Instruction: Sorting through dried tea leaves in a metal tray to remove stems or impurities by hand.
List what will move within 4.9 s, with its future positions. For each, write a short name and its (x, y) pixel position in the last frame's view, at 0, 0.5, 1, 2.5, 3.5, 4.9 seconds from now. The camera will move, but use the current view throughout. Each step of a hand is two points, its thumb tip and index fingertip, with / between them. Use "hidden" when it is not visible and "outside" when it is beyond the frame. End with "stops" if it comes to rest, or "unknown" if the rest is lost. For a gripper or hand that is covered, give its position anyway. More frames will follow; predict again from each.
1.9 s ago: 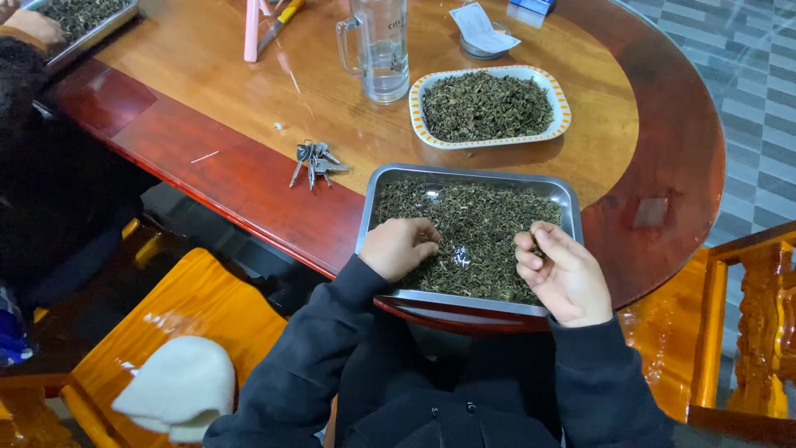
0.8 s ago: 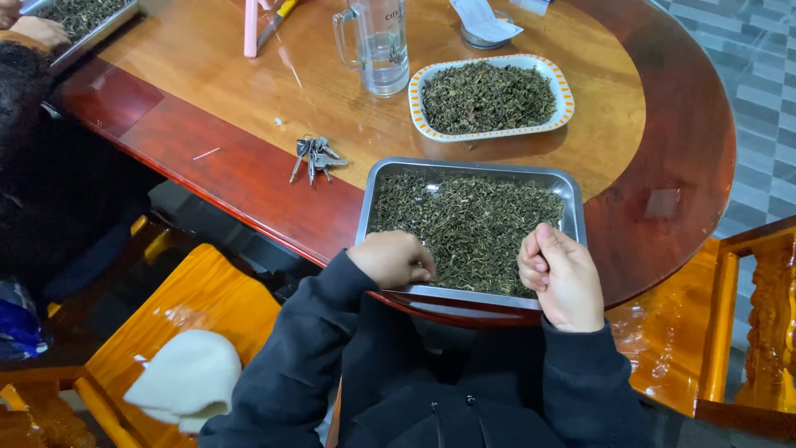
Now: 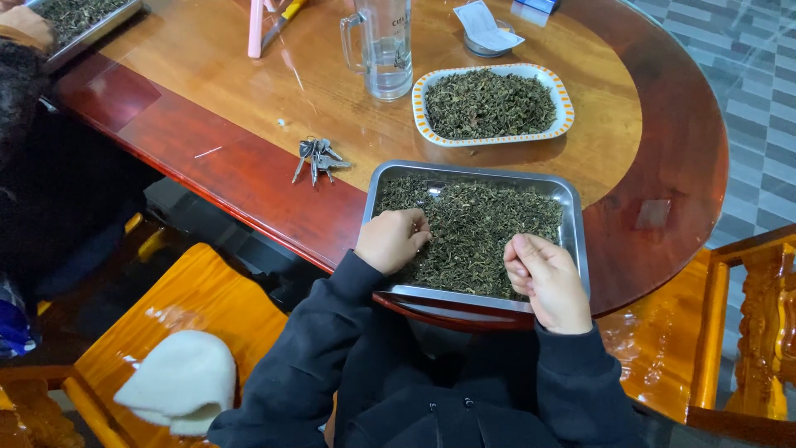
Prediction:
dried tea leaves: (473, 231) (453, 231) (446, 236) (463, 228) (463, 228) (474, 234)
left hand: (426, 236)/(423, 234) (405, 215)/(401, 224) (408, 219)/(409, 216) (455, 213)/(464, 204) (452, 221)/(470, 191) (473, 232)/(457, 200)
right hand: (520, 233)/(508, 258) (453, 268)/(444, 273) (413, 260)/(412, 259) (466, 233)/(466, 227) (502, 186)/(505, 182) (482, 273)/(485, 219)

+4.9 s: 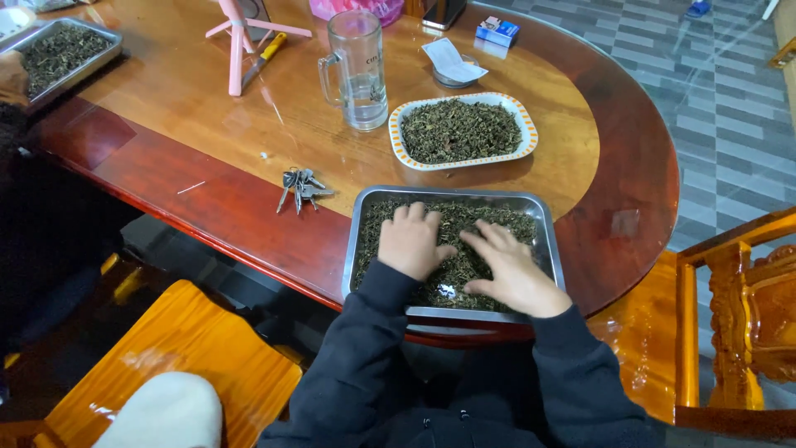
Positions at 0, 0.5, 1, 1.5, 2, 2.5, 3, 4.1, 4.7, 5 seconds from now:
dried tea leaves: (450, 249) (446, 249) (438, 249) (439, 247) (442, 249) (443, 252) (444, 244) (427, 247) (429, 246) (434, 245)
left hand: (453, 250)/(436, 220) (411, 255)/(414, 248) (416, 255)/(421, 250) (442, 258)/(439, 253) (426, 239)/(425, 239) (436, 245)/(445, 239) (464, 277)/(463, 278) (382, 239)/(387, 240) (400, 248)/(399, 247) (397, 247)/(395, 245)
right hand: (464, 288)/(463, 236) (499, 254)/(488, 250) (477, 279)/(475, 273) (483, 265)/(480, 264) (481, 270)/(482, 270) (490, 264)/(486, 256) (507, 260)/(504, 253) (437, 290)/(429, 269) (469, 259)/(460, 251) (432, 285)/(429, 282)

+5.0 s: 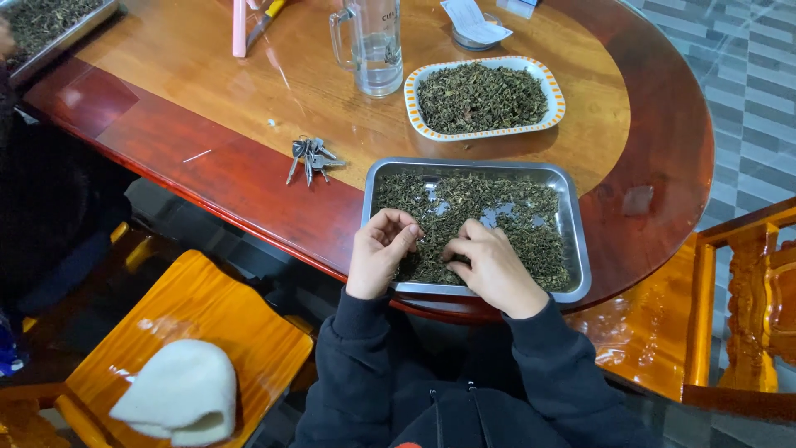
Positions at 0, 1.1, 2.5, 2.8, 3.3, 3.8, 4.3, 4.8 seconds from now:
left hand: (416, 226)/(414, 223) (428, 249)/(431, 249) (410, 222)/(418, 230) (404, 216)/(413, 227) (395, 214)/(402, 206) (399, 216)/(406, 206) (422, 227)/(428, 224) (424, 267)/(425, 260)
right hand: (450, 265)/(448, 262) (504, 248)/(511, 247) (488, 238)/(477, 233) (478, 247)/(478, 245) (456, 247)/(447, 247) (473, 241)/(470, 239) (461, 259)/(459, 250) (486, 247)/(479, 238)

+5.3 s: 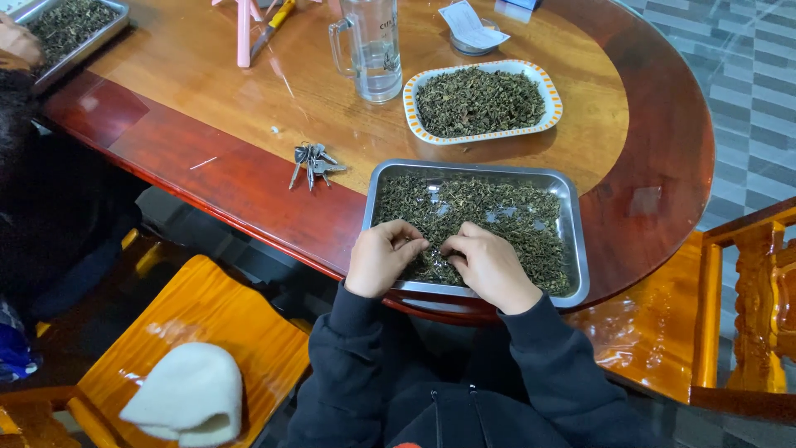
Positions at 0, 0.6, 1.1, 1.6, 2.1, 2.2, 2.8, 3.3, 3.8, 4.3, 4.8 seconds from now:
left hand: (423, 247)/(423, 242) (400, 210)/(395, 218) (426, 225)/(422, 224) (430, 238)/(437, 237) (440, 262)/(442, 259) (441, 261)/(443, 257) (434, 230)/(440, 230) (409, 212)/(409, 220) (405, 214)/(407, 215) (410, 212)/(407, 209) (474, 230)/(469, 225)
right hand: (454, 258)/(448, 257) (477, 254)/(476, 251) (449, 262)/(449, 261) (489, 244)/(476, 238) (465, 266)/(467, 262) (469, 258)/(468, 254) (524, 213)/(524, 213) (459, 247)/(459, 238) (505, 242)/(502, 236) (499, 247)/(499, 246) (509, 247)/(507, 245)

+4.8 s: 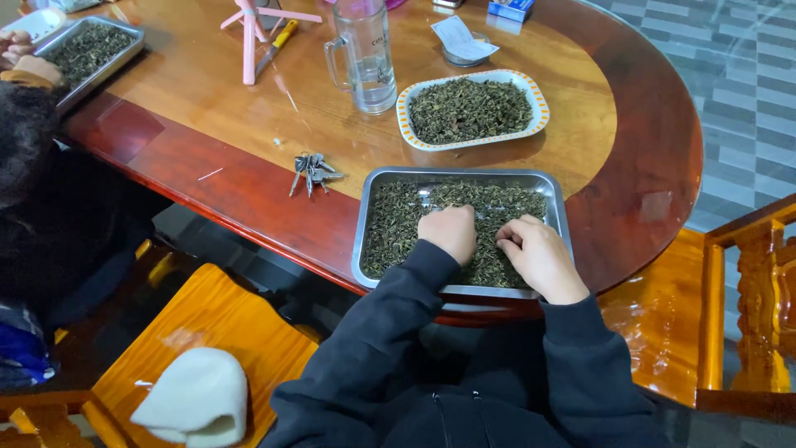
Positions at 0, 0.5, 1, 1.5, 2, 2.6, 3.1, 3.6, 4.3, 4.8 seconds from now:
left hand: (469, 229)/(465, 225) (447, 225)/(445, 226) (423, 219)/(426, 219) (429, 227)/(435, 220) (419, 218)/(431, 217) (434, 221)/(438, 221) (433, 229)/(430, 229) (422, 224)/(422, 224) (418, 230)/(419, 229) (381, 211)/(388, 198)
right hand: (502, 244)/(500, 242) (483, 237)/(483, 234) (489, 234)/(490, 233) (493, 217)/(493, 216) (498, 212)/(499, 211) (492, 215)/(485, 214) (488, 215)/(486, 217) (465, 234)/(468, 233) (493, 218)/(490, 225) (436, 246)/(430, 241)

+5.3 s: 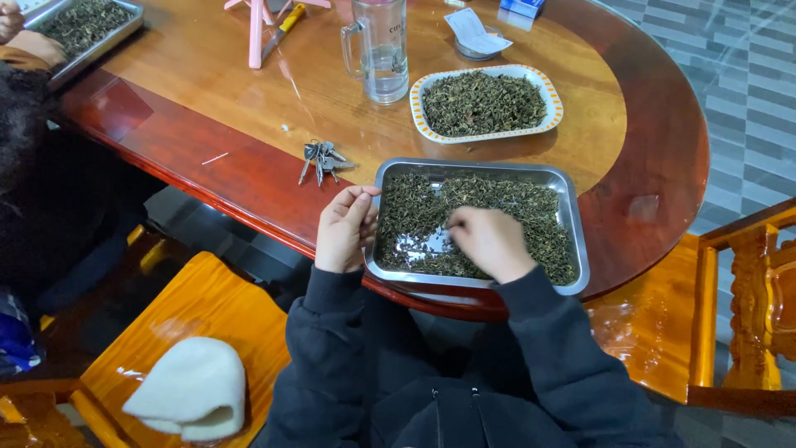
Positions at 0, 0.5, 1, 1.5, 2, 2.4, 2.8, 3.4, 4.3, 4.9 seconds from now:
left hand: (368, 193)/(380, 189) (434, 235)/(438, 231) (459, 240)/(458, 236) (441, 242)/(438, 239) (435, 236)/(437, 235) (421, 217)/(425, 216) (410, 209)/(410, 212) (400, 215)/(400, 213) (386, 217)/(384, 213) (401, 217)/(406, 212)
right hand: (450, 231)/(448, 228) (507, 228)/(505, 226) (519, 235)/(514, 234) (512, 235)/(507, 233) (479, 222)/(478, 218) (493, 224)/(491, 221) (512, 205)/(509, 211) (470, 212)/(470, 205) (488, 195)/(486, 195) (496, 194)/(491, 192)

